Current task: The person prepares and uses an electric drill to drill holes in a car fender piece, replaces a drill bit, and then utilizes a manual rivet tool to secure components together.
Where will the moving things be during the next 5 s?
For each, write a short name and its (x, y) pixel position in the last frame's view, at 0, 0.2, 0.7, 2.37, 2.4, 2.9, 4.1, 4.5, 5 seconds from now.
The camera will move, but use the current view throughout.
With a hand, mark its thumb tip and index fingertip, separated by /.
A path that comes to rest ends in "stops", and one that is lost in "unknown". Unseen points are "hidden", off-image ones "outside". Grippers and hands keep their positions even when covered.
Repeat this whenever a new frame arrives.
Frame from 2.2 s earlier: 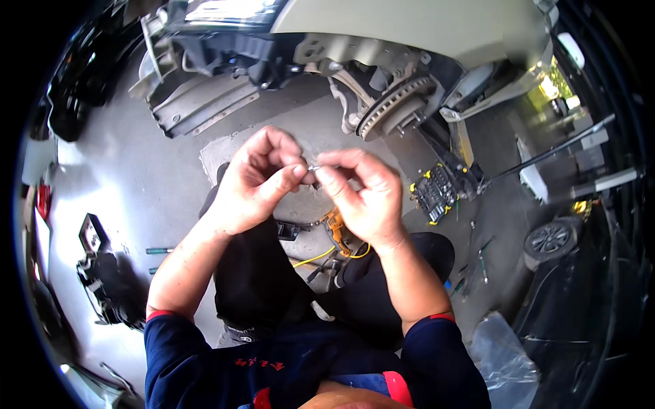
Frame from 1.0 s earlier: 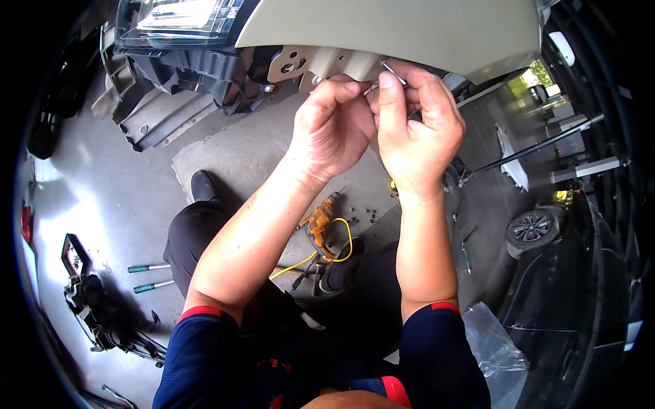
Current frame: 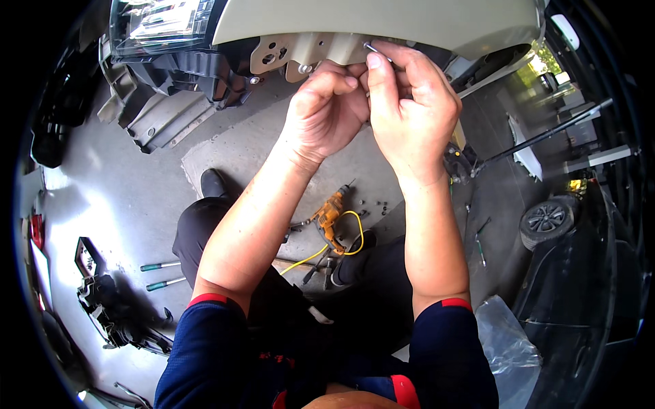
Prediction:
green two-handled rivet tool: (169, 274) (169, 274) (169, 274) (169, 274) (169, 274) (154, 259) (203, 268) (195, 272) (195, 272)
silver blind rivet: (375, 50) (373, 49) (375, 49) hidden hidden hidden hidden hidden (240, 275)
left hand: (344, 82)/(356, 71) (344, 80)/(359, 69) (337, 79)/(362, 61) (199, 286)/(189, 273) (196, 284)/(188, 270) (156, 251)/(155, 249) (191, 279)/(184, 271) (191, 268)/(188, 267) (246, 291)/(239, 274)
right hand: (377, 60)/(379, 52) (373, 58)/(377, 53) (382, 58)/(379, 56) (347, 239)/(345, 229) (349, 240)/(347, 230) (344, 243)/(343, 235) (349, 255)/(350, 243) (348, 216)/(345, 219) (238, 273)/(232, 264)

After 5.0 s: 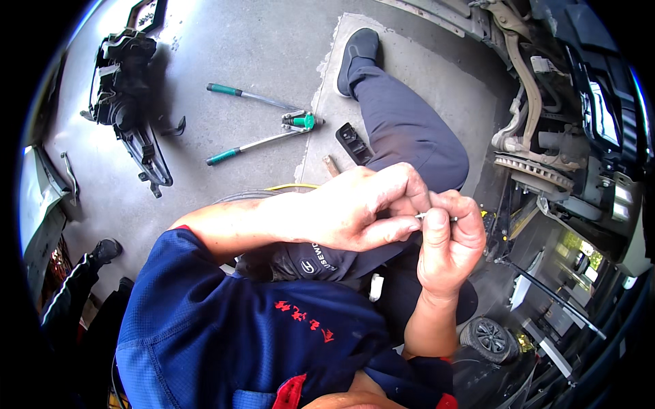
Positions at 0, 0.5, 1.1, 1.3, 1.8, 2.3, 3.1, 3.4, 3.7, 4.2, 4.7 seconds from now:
green two-handled rivet tool: (278, 122) (278, 119) outside outside (603, 277) (486, 265) (547, 349) (547, 336) (546, 336) (557, 368) (557, 401)
silver blind rivet: (423, 216) (466, 266) (508, 268) (523, 269) (507, 285) (495, 296) (583, 345) (585, 350) (586, 354) (588, 362) hidden
left hand: (408, 235)/(415, 209) (276, 139)/(274, 128) (249, 7)/(233, 22) (422, 97)/(332, 162) (571, 323)/(544, 312) (474, 232)/(484, 227) (542, 337)/(555, 321) (542, 325)/(553, 304) (529, 327)/(567, 306) (538, 330)/(554, 315) (561, 355)/(577, 337)
right hand: (426, 213)/(431, 200) (487, 265)/(477, 261) (513, 266)/(502, 261) (542, 271)/(530, 264) (555, 279)/(548, 267) (510, 295)/(504, 289) (597, 347)/(596, 335) (587, 341)/(590, 338) (580, 334)/(579, 325) (580, 371)/(590, 356) unknown

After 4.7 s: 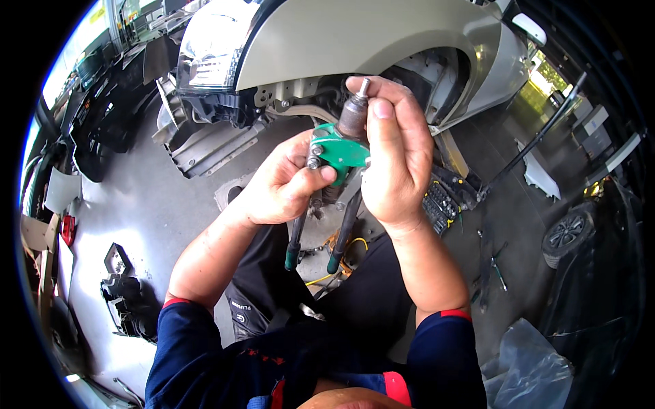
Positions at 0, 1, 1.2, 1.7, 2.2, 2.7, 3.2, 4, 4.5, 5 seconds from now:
green two-handled rivet tool: (336, 169) (322, 157) (336, 161) (337, 149) (315, 143) (303, 155) (326, 158) (281, 160) (315, 134) (325, 135)
silver blind rivet: (364, 87) (315, 62) (338, 68) (334, 51) (314, 35) (295, 66) (299, 85) (262, 80) (267, 45) (342, 39)
left hand: (331, 170)/(349, 142) (301, 153)/(315, 117) (312, 160)/(322, 112) (314, 148)/(326, 105) (301, 118)/(271, 23) (295, 121)/(291, 49) (313, 142)/(296, 67) (264, 124)/(260, 62) (301, 134)/(283, 36) (321, 126)/(340, 23)
right hand: (384, 102)/(362, 78) (391, 214)/(388, 204) (415, 212)/(411, 198) (393, 207)/(392, 203) (365, 217)/(368, 212) (372, 216)/(372, 214) (438, 197)/(431, 183) (302, 219)/(300, 217) (363, 205)/(358, 203) (381, 199)/(380, 195)

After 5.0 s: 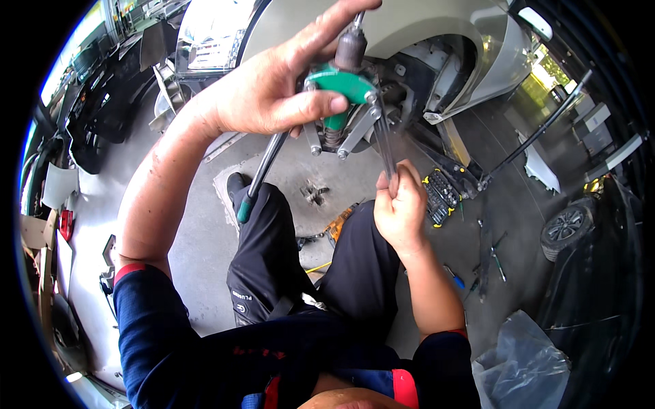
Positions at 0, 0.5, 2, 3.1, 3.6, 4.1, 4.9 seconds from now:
green two-handled rivet tool: (336, 118) (313, 173) (325, 197) (321, 195) (314, 189) (304, 181) (311, 161)
silver blind rivet: (359, 18) (314, 119) (334, 146) (326, 140) (317, 134) (302, 113) (328, 61)
silver blind rivet: hidden hidden hidden hidden (346, 165) (327, 237) hidden
left hand: (334, 107)/(357, 3) (314, 166)/(315, 100) (323, 202)/(321, 122) (321, 197)/(308, 115) (317, 190)/(297, 105) (306, 175)/(298, 92) (322, 134)/(330, 44)
right hand: (389, 186)/(388, 182) (368, 220)/(372, 200) (315, 164)/(336, 166) (317, 155)/(323, 157) (319, 187)/(322, 159) (338, 237)/(321, 227) (314, 232)/(302, 214)

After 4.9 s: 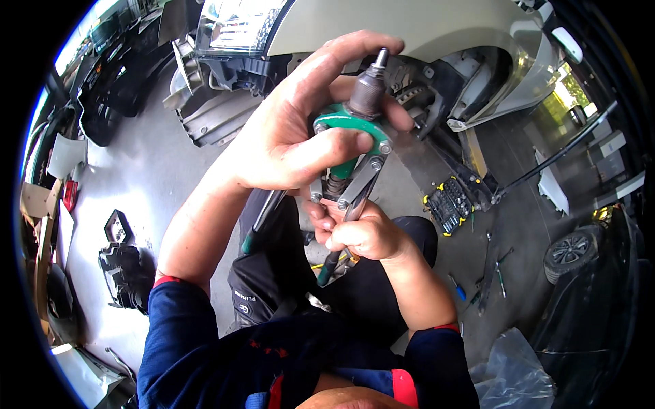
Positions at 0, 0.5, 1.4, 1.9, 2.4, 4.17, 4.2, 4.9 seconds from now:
green two-handled rivet tool: (343, 169) (357, 151) (369, 169) (391, 152) (363, 174) (366, 220) (366, 221) (335, 169)
silver blind rivet: (382, 58) (390, 33) (405, 74) (454, 56) (405, 83) (394, 159) (394, 159) (320, 65)
left hand: (366, 145)/(384, 39) (379, 104)/(370, 10) (263, 208)/(271, 200) (325, 220)/(336, 208) (273, 203)/(281, 197) (371, 226)/(366, 207) (370, 226)/(366, 207) (314, 200)/(312, 121)
right hand: (334, 242)/(322, 221) (342, 231)/(297, 199) (408, 238)/(382, 219) (357, 215)/(365, 215) (396, 232)/(375, 215) (375, 190)/(369, 177) (375, 191)/(366, 174) (391, 219)/(387, 212)

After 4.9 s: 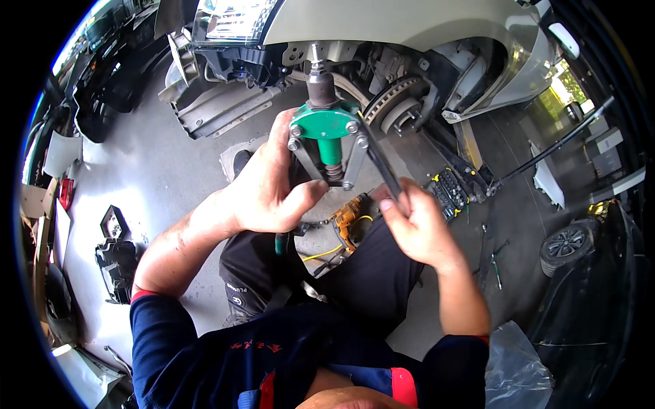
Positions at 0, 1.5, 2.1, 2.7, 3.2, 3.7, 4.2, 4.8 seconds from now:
green two-handled rivet tool: (330, 153) (310, 141) (316, 87) (286, 143) (307, 140) (339, 153) stops
silver blind rivet: (315, 52) (303, 34) (293, 51) (285, 66) (297, 51) (352, 86) (352, 89) (357, 89)
silver blind rivet: hidden hidden hidden hidden hidden hidden (441, 141) (390, 91)
left hand: (309, 183)/(308, 104) (315, 34)/(353, 70) outside (294, 69)/(321, 89) (303, 52)/(347, 76) (360, 89)/(380, 117) (354, 94)/(378, 119) (342, 124)/(361, 117)
right hand: (386, 204)/(381, 197) (315, 192)/(319, 188) (349, 153)/(345, 141) (339, 179)/(332, 172) (371, 177)/(363, 166) (376, 194)/(375, 188) (408, 139)/(406, 116) (355, 93)/(344, 93)

